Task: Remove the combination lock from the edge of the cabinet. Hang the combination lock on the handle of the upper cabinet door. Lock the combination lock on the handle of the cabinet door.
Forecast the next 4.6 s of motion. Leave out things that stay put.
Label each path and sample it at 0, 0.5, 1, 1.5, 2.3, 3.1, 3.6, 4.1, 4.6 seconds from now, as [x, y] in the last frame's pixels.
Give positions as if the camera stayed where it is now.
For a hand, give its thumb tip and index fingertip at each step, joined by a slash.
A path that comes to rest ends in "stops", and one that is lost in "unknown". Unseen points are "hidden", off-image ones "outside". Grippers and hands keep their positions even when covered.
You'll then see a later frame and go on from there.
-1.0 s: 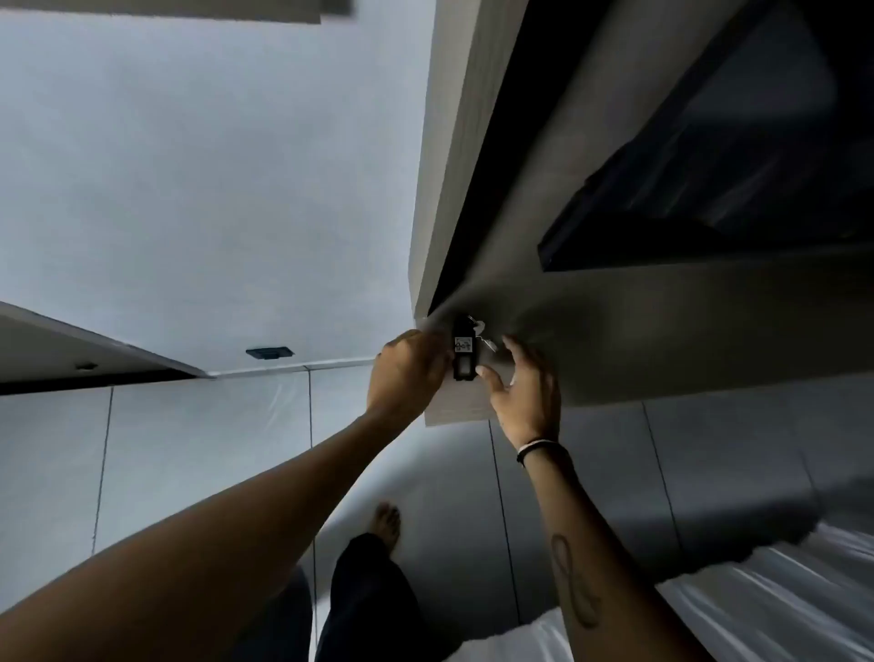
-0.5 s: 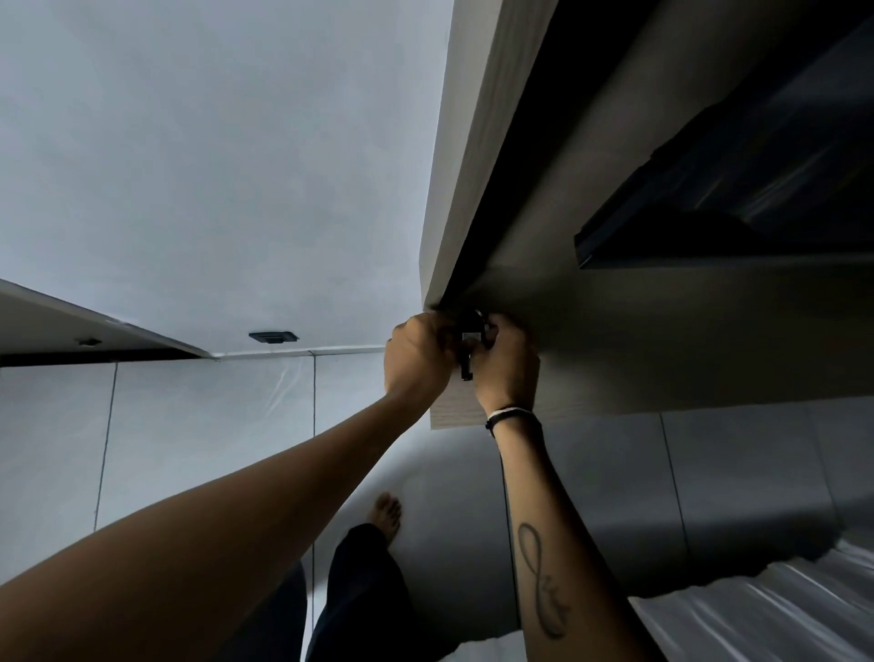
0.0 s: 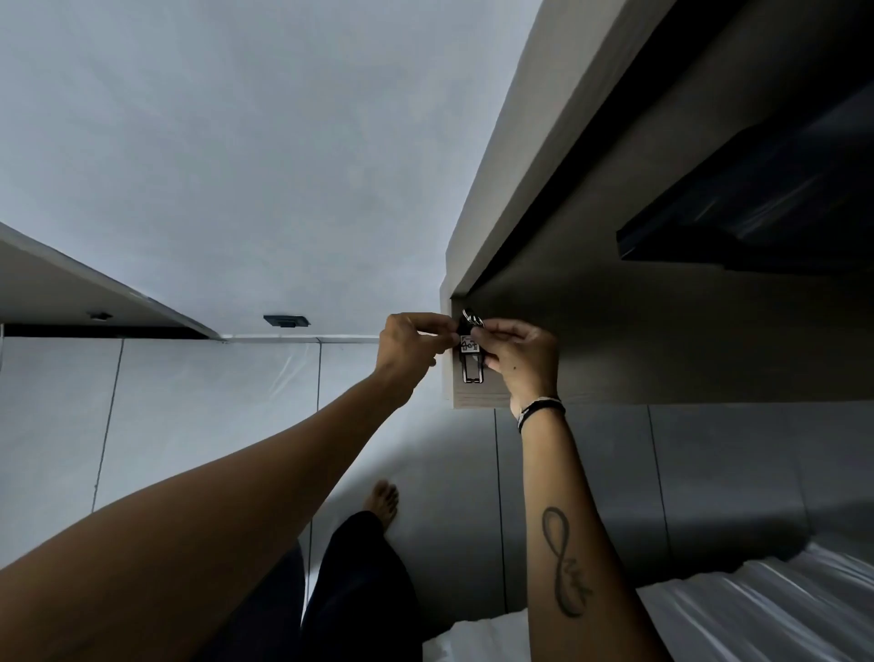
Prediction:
black key tag with white label and key: [471, 349] [280, 298] outside hidden hidden hidden hidden hidden hidden
left hand: [456, 341]/[456, 333] [261, 298]/[250, 290] outside unknown
right hand: [472, 336]/[479, 329] [287, 283]/[298, 271] outside unknown

